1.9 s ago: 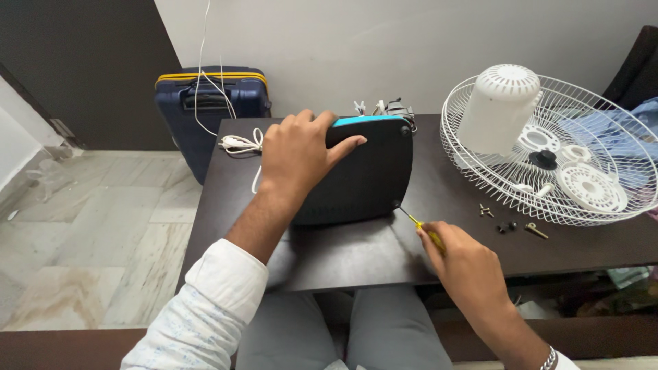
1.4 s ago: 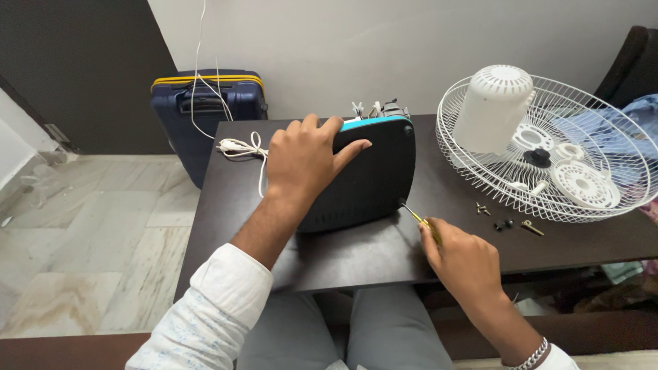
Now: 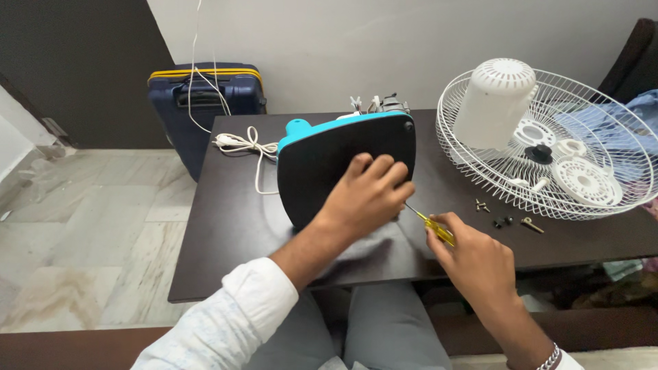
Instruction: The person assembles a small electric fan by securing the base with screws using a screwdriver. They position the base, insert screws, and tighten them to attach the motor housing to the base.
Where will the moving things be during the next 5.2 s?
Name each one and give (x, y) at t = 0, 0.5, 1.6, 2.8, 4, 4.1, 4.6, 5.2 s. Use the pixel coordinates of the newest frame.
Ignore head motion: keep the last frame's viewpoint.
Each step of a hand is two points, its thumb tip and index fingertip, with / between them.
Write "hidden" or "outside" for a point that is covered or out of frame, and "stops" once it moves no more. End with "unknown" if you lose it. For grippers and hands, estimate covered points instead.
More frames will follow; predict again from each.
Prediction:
left hand: (395, 198)/(397, 192) (393, 201)/(393, 201) (392, 200)/(394, 199) (392, 199)/(395, 198) (356, 134)/(324, 127) stops
right hand: (429, 232)/(438, 220) (425, 233)/(432, 222) (422, 231)/(425, 222) (423, 227)/(428, 218) (423, 233)/(439, 224) stops

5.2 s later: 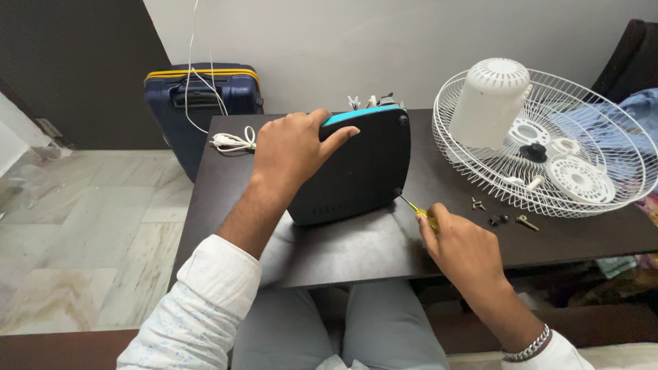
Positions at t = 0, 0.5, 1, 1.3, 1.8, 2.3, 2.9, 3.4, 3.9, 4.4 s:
yellow-handled screwdriver: (424, 215) (423, 213) (423, 210) (426, 213) (421, 215) (427, 220) (427, 230) (422, 230) stops
left hand: (356, 133)/(322, 127) (355, 133)/(321, 127) (355, 134)/(321, 129) (356, 135)/(323, 128) (355, 136)/(328, 123) (351, 138)/(329, 103) (394, 204)/(391, 197) (391, 207)/(391, 199) (390, 208)/(389, 200) (399, 212)/(402, 203)
right hand: (421, 219)/(437, 223) (424, 216)/(435, 204) (422, 213)/(434, 210) (420, 217)/(437, 214) (422, 216)/(427, 211) (422, 223)/(429, 212) (428, 238)/(427, 218) (420, 232)/(427, 228) (417, 230)/(427, 228) (412, 228)/(424, 225)

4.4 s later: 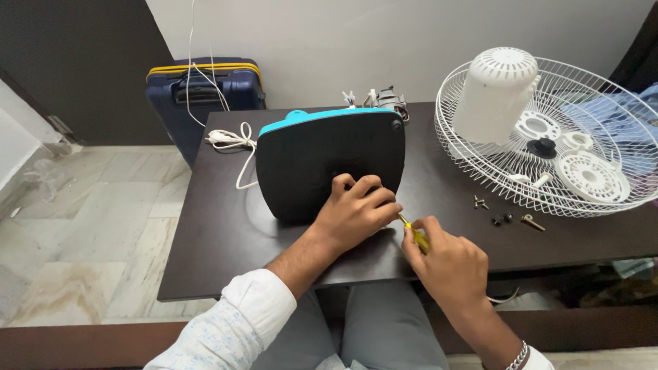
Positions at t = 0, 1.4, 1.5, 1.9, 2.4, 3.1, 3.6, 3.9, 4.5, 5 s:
yellow-handled screwdriver: (414, 233) (413, 215) (414, 214) (407, 206) (408, 210) (416, 208) (430, 213) (421, 212) (419, 212) (411, 203)
left hand: (394, 214)/(397, 205) (334, 133)/(322, 115) (332, 134)/(320, 115) (334, 133)/(322, 118) (329, 133)/(317, 112) (326, 135)/(317, 113) (337, 134)/(316, 117) (341, 138)/(314, 118) (342, 139)/(314, 116) (343, 138)/(319, 117)
right hand: (407, 231)/(419, 228) (405, 219)/(414, 208) (409, 219)/(418, 214) (407, 211)/(412, 207) (405, 215)/(411, 208) (415, 215)/(418, 201) (423, 218)/(425, 206) (417, 219)/(417, 206) (413, 217)/(413, 202) (410, 209)/(409, 197)

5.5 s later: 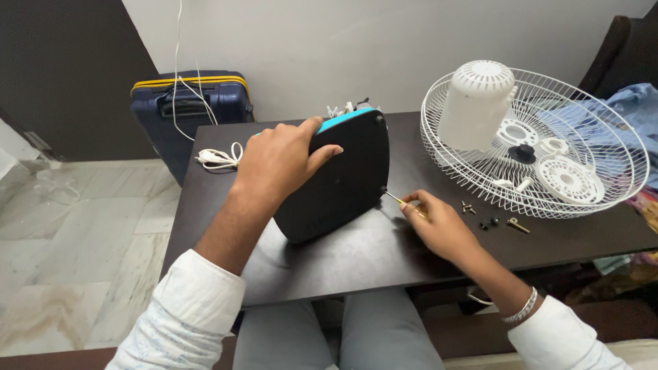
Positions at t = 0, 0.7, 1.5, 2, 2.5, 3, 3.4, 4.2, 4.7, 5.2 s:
yellow-handled screwdriver: (409, 207) (404, 198) (402, 203) (401, 205) (397, 201) (401, 203) (416, 198) (401, 199) (475, 198) (500, 215)
black rubber foot with screw: (383, 189) (383, 188) (382, 189) (377, 185) (376, 187) (378, 185) (383, 208) stops
left hand: (339, 150)/(316, 125) (340, 152)/(315, 133) (339, 151)/(315, 129) (331, 148)/(307, 125) (331, 148)/(308, 127) (331, 148)/(308, 122) (331, 151)/(318, 115) (331, 154)/(319, 118) (333, 161)/(319, 124) (340, 146)/(336, 112)
right hand: (405, 207)/(405, 203) (407, 200)/(405, 203) (403, 204)/(406, 201) (396, 208)/(400, 204) (397, 203)/(404, 204) (404, 195)/(394, 208) (394, 218)/(408, 201) (383, 207)/(399, 202) (455, 202)/(462, 188) (489, 218)/(492, 216)

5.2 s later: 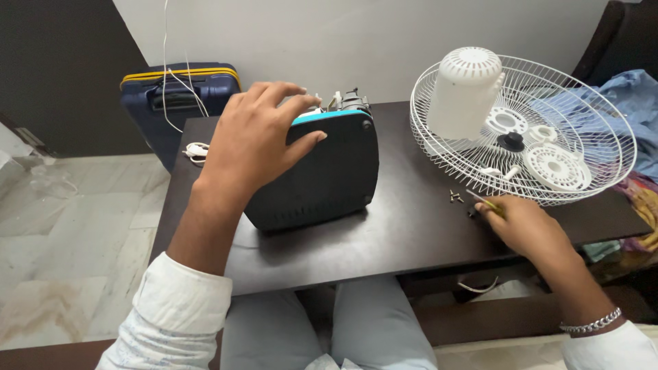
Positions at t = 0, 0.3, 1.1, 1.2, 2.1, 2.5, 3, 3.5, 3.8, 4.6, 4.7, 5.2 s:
yellow-handled screwdriver: (490, 206) (486, 206) (450, 194) (413, 190) (321, 163) (313, 167) (305, 169) (302, 181) (316, 162) (310, 147) stops
black rubber foot with screw: (472, 214) (471, 215) (418, 202) (377, 198) (263, 170) (249, 176) (230, 183) (218, 189) (215, 171) (236, 160) stops
left hand: (321, 137)/(316, 102) (319, 133)/(316, 104) (266, 156)/(259, 144) (247, 172)/(235, 153) (251, 192)/(235, 162) (259, 189)/(258, 168) (254, 194)/(252, 174) (247, 195)/(246, 179) (242, 181)/(242, 166) (250, 170)/(250, 159) (250, 168)/(251, 157) (253, 165)/(252, 159)
right hand: (478, 208)/(482, 207) (475, 214)/(482, 211) (425, 207)/(425, 196) (389, 204)/(390, 192) (291, 171)/(290, 163) (282, 180)/(280, 170) (276, 185)/(271, 178) (275, 190)/(267, 180) (288, 165)/(285, 152) (289, 144)/(292, 121) stops

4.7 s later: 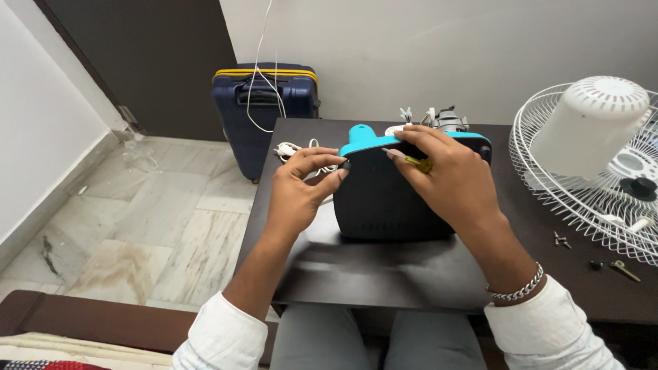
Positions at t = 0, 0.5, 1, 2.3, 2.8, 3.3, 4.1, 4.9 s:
yellow-handled screwdriver: (413, 160) (410, 163) (411, 162) (407, 185) (413, 170) (407, 170) stops
right hand: (391, 155)/(396, 132) (388, 157)/(396, 133) (392, 158)/(395, 136) (399, 189)/(406, 179) (402, 173)/(408, 158) (396, 172)/(392, 152) (388, 173)/(404, 120) (384, 171)/(398, 128)

